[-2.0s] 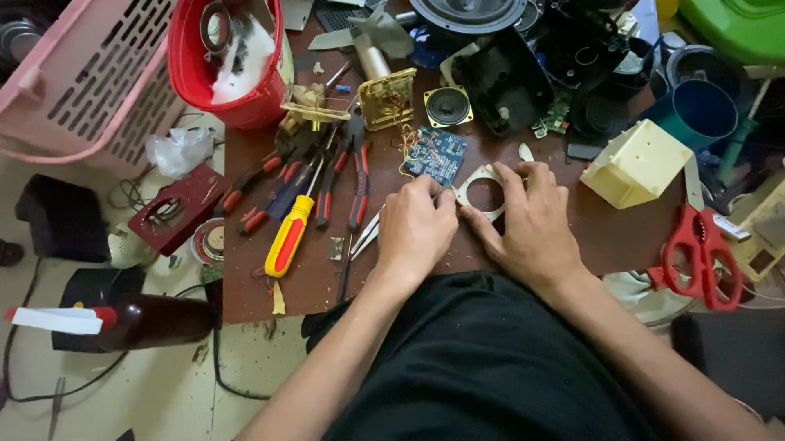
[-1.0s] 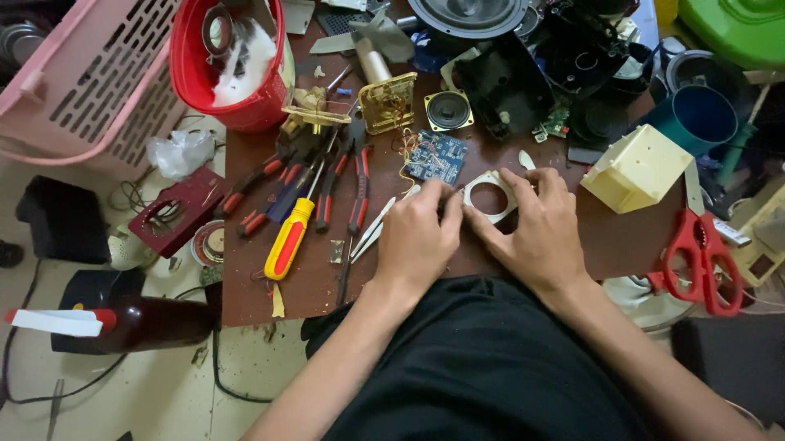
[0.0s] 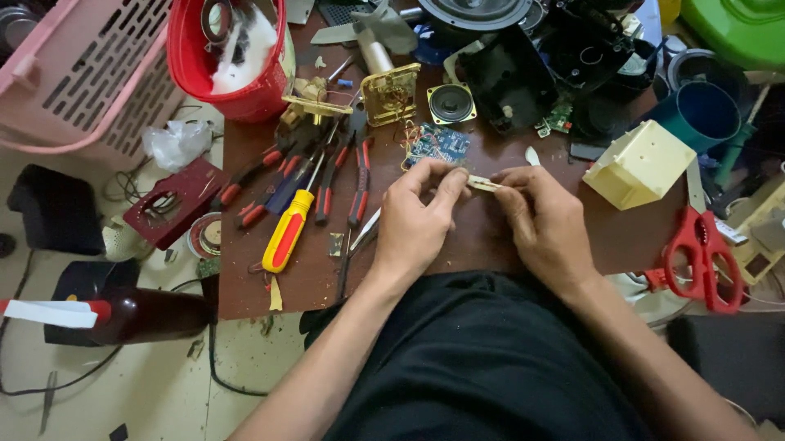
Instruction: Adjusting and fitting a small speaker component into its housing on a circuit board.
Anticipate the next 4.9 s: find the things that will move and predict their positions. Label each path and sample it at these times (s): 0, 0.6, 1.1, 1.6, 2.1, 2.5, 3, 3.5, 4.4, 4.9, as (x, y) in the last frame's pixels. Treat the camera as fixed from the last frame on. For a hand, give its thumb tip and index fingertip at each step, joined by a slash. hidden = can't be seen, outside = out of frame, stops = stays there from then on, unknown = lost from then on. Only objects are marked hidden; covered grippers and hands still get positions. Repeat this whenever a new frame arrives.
cream plastic speaker mounting ring: (487, 185) (509, 175) (495, 178) (491, 191) (492, 193) (490, 196) (491, 189) (490, 184) stops
left hand: (461, 174)/(465, 177) (477, 181)/(476, 184) (486, 179)/(485, 185) (473, 182)/(471, 184) (472, 190)/(464, 193) (469, 189)/(462, 194) (471, 192)/(467, 196) (482, 191)/(480, 193) (481, 191)/(476, 195) (480, 184)/(476, 187)
right hand: (498, 186)/(495, 183) (473, 198)/(511, 142) (484, 210)/(496, 139) (476, 218)/(485, 156) (480, 218)/(486, 164) (476, 221)/(482, 165) (478, 215)/(488, 158) stops

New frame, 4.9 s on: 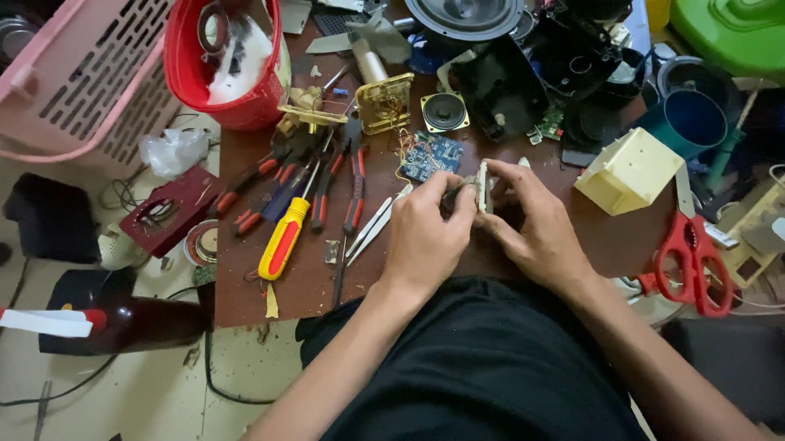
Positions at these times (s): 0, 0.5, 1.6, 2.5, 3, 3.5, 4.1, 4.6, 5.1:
cream plastic speaker mounting ring: (482, 187) (487, 185) (484, 187) (500, 189) (505, 184) (505, 201) (501, 190) (503, 199) (504, 206)
double-edged razor blade: (461, 189) (462, 196) (458, 191) (450, 187) (455, 211) stops
long flat metal tool: (379, 225) (379, 225) (379, 225) (379, 225) (379, 225) (379, 225) (408, 197) (403, 204) (394, 217)
left hand: (472, 191)/(469, 193) (474, 200)/(470, 204) (465, 194)/(464, 199) (462, 187)/(462, 186) (397, 207)/(388, 200) (378, 226)/(377, 207) (407, 220)/(409, 207) (421, 205)/(418, 191) (428, 203)/(427, 196)
right hand: (473, 218)/(484, 161) (476, 212)/(490, 156) (477, 218)/(485, 159) (474, 212)/(512, 142) (482, 205)/(518, 143) (484, 201)/(517, 201) (503, 202)/(507, 217) (486, 223)/(512, 192) (482, 226)/(503, 167)

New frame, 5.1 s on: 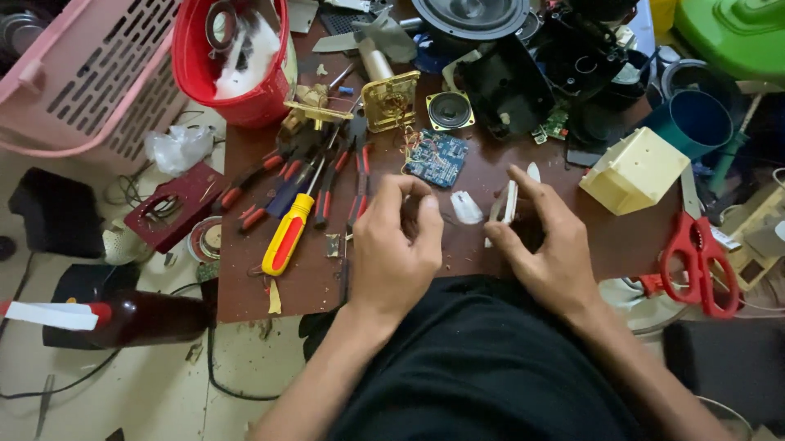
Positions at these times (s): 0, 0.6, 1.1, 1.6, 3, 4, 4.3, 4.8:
cream plastic speaker mounting ring: (508, 205) (493, 213) (492, 214) (490, 216) (500, 200) (495, 207) stops
long flat metal tool: (406, 206) (445, 208) (457, 251) (452, 251) (491, 265) (472, 242) (473, 251) (472, 253)
left hand: (433, 200)/(431, 194) (471, 208)/(466, 191) (490, 240)/(486, 206) (482, 235)/(483, 220) (497, 230)/(510, 224) (496, 213)/(504, 211) (497, 227)/(501, 223) (497, 224)/(500, 223)
right hand: (486, 225)/(507, 166) (474, 243)/(496, 189) (482, 242)/(493, 196) (478, 243)/(486, 197) (475, 238)/(491, 188) (482, 244)/(491, 191) (483, 244)/(492, 188) (486, 241)/(492, 185)

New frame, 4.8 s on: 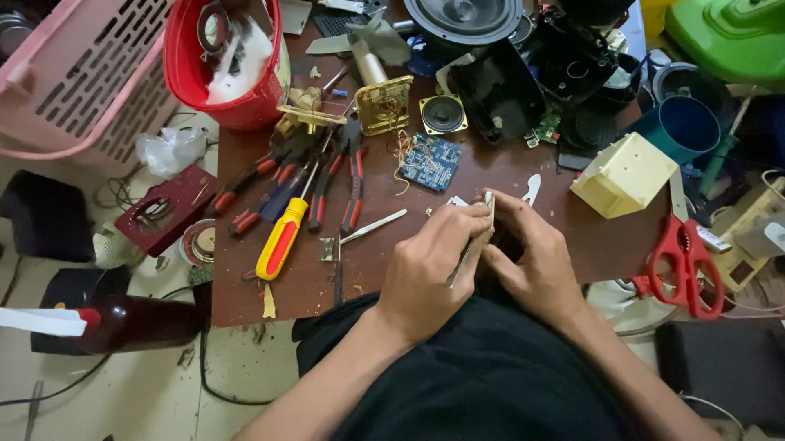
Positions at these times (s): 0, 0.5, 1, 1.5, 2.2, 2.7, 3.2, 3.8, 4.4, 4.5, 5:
long flat metal tool: (464, 260) (472, 263) (473, 278) (461, 255) (463, 264) (464, 264) (455, 259) (456, 265) (454, 254) (454, 258) (461, 260)

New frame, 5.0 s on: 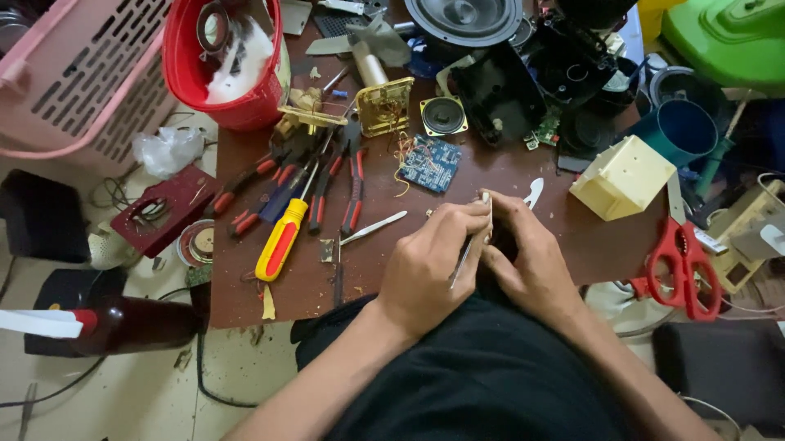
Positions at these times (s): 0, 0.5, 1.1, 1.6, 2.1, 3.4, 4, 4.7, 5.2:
cream plastic speaker mounting ring: (488, 216) (485, 214) (497, 206) (508, 224) (521, 224) (524, 225) (517, 214) (497, 210) (494, 211)
long flat metal tool: (462, 261) (454, 259) (430, 209) (435, 215) (459, 229) (467, 245) (464, 254) (467, 254) (482, 263)
left hand: (489, 224)/(488, 224) (486, 227)/(484, 227) (470, 195)/(472, 193) (482, 210)/(473, 206) (493, 210)/(487, 206) (499, 215)/(500, 220) (507, 218)/(505, 222) (502, 218)/(493, 225) (498, 230)/(492, 227)
right hand: (482, 245)/(483, 191) (481, 245)/(481, 189) (495, 220)/(482, 187) (488, 218)/(487, 201) (502, 211)/(492, 214) (510, 217)/(498, 217) (503, 227)/(510, 188) (469, 245)/(491, 191) (465, 247)/(489, 195)

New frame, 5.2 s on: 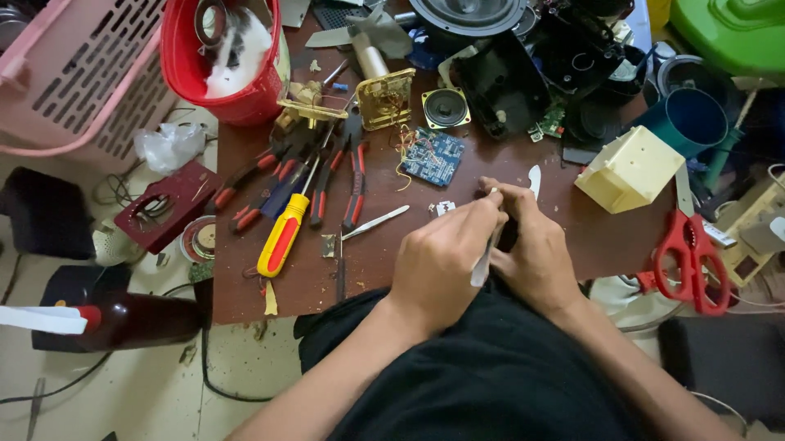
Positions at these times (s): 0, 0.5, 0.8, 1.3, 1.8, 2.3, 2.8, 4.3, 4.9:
cream plastic speaker mounting ring: (497, 206) (497, 221) (499, 219) (491, 219) (500, 215) (507, 215) (501, 217) (516, 219) (518, 209)
long flat metal tool: (485, 258) (477, 251) (473, 247) (448, 231) (448, 240) (449, 245) (444, 242) (495, 260) (510, 266)
left hand: (500, 224)/(494, 221) (489, 216)/(490, 209) (491, 214)/(487, 217) (481, 207)/(471, 214) (492, 206)/(480, 215) (500, 208)/(489, 216) (491, 205)/(479, 214) (510, 220)/(507, 227) (502, 217)/(512, 227)
right hand: (467, 242)/(492, 189) (471, 241)/(488, 188) (472, 238)/(488, 189) (470, 243)/(488, 181) (485, 239)/(501, 181) (484, 231)/(504, 179) (486, 241)/(503, 184) (516, 212)/(505, 188) (516, 210)/(518, 192)

